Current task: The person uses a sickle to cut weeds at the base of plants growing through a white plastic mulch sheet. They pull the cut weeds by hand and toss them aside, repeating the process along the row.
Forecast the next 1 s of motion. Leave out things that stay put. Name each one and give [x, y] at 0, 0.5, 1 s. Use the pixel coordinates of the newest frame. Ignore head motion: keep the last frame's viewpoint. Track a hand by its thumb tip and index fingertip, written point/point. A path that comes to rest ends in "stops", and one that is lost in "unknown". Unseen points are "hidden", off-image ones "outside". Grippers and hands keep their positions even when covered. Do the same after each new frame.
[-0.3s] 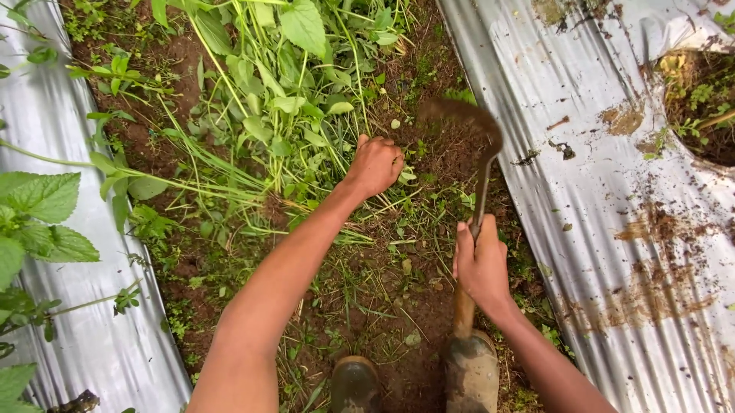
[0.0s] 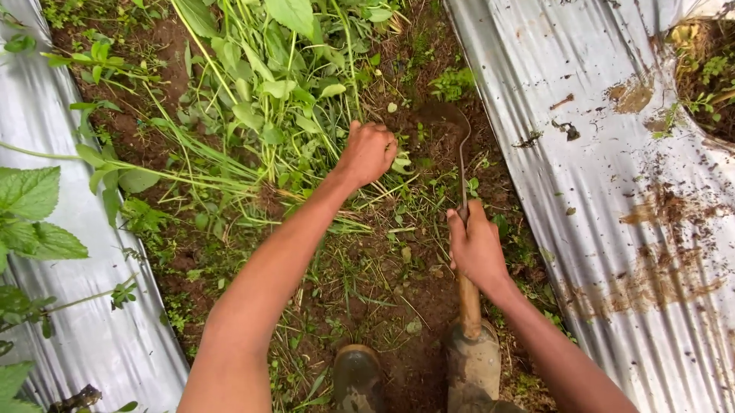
sickle with wooden handle: [464, 202] [461, 204] [470, 216]
handful of green weeds: [390, 163] [389, 169] [349, 202]
left hand: [395, 149]/[392, 157] [395, 154]/[391, 159] [363, 185]/[355, 192]
right hand: [453, 218]/[452, 227] [450, 218]/[447, 226] [460, 234]/[457, 234]

